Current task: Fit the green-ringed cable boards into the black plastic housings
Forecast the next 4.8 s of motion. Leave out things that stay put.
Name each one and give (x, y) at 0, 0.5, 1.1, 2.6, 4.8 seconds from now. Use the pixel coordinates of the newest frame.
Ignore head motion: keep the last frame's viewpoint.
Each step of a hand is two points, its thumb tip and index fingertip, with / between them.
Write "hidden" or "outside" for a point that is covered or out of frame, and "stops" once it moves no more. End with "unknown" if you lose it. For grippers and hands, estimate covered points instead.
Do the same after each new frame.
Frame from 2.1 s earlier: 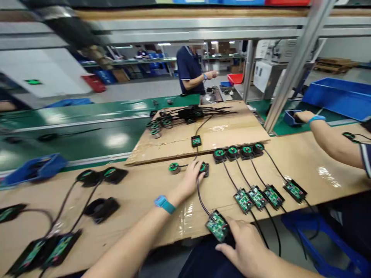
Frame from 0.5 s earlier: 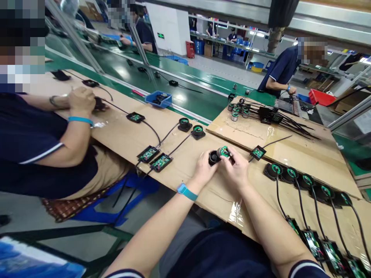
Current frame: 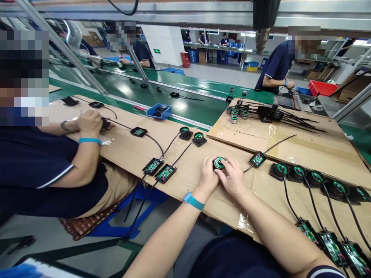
green-ringed cable board: (257, 159) (261, 162) (259, 163) (255, 200) hidden
left hand: (221, 167)/(219, 159) (230, 179)/(219, 155) (203, 163)/(204, 156) (214, 167)/(217, 159) unknown
right hand: (218, 171)/(220, 161) (221, 170)/(220, 167) (219, 165)/(223, 164) (256, 209)/(259, 202) (350, 197)/(356, 189)

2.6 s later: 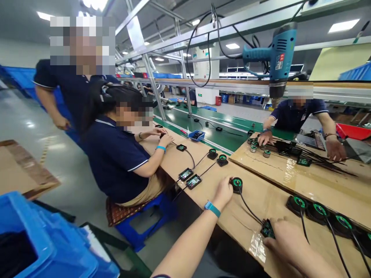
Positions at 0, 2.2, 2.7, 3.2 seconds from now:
right hand: (268, 237)/(271, 231) outside outside outside

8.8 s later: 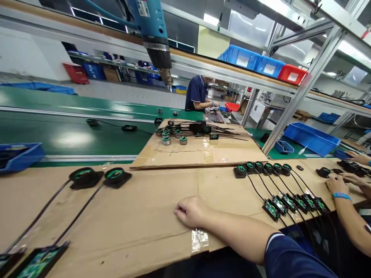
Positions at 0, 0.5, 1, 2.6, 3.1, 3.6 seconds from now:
black plastic housing: hidden hidden outside hidden (184, 192) (183, 185)
right hand: (176, 214)/(178, 212) (178, 210)/(181, 213) (178, 206)/(179, 203) (286, 145)/(284, 151) unknown

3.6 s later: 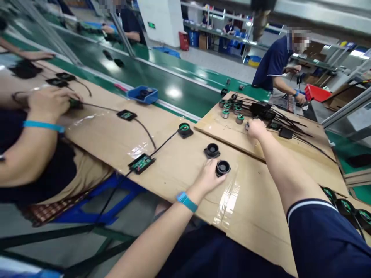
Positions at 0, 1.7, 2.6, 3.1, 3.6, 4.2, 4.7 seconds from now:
black plastic housing: (223, 168) (215, 174) (221, 184) (222, 185) (222, 186) (226, 184) (230, 179)
green-ringed cable board: hidden (267, 166) (268, 178) (258, 174) (269, 181) (266, 180) (272, 183)
left hand: (224, 177)/(222, 165) (223, 183)/(216, 168) (225, 188)/(227, 175) unknown

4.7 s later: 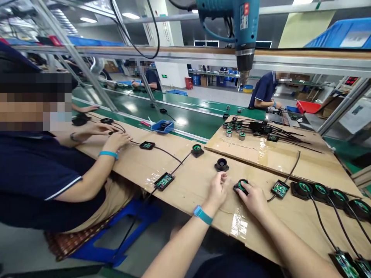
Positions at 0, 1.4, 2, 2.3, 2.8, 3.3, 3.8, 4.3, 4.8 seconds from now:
black plastic housing: (241, 188) (230, 187) (197, 171) (198, 160) stops
black plastic housing: (221, 164) (221, 164) (221, 164) (221, 164) (223, 172) (226, 181) (227, 182) (227, 180) (234, 188)
green-ringed cable board: (280, 188) (270, 195) (174, 218) (167, 195) (169, 192) stops
green-ringed cable board: hidden hidden (291, 147) (288, 147) (289, 148) (292, 182) (289, 189) (286, 195) (277, 191)
left hand: (229, 182)/(227, 178) (228, 182)/(224, 185) (195, 174)/(197, 164) (196, 162)/(200, 152) (227, 171)/(225, 165) (232, 187)/(225, 173) (233, 186)/(226, 176) (233, 186)/(226, 174) (238, 195)/(238, 180)
right hand: (239, 192)/(240, 186) (275, 202)/(259, 195) (197, 205)/(205, 194) (254, 142)/(259, 135) (248, 147)/(248, 141) (246, 201)/(245, 185) (251, 197)/(250, 201) (239, 199)/(244, 190) (243, 196)/(247, 181)

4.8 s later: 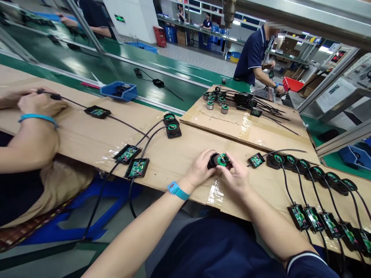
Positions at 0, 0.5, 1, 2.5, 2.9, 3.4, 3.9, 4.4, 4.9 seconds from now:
right hand: (222, 167)/(227, 152) (216, 166)/(218, 156) (218, 168)/(220, 157) (221, 167)/(222, 154) (222, 165)/(229, 151) (214, 169)/(218, 159) (224, 165)/(223, 166) (231, 163)/(230, 162) (220, 167)/(219, 155)

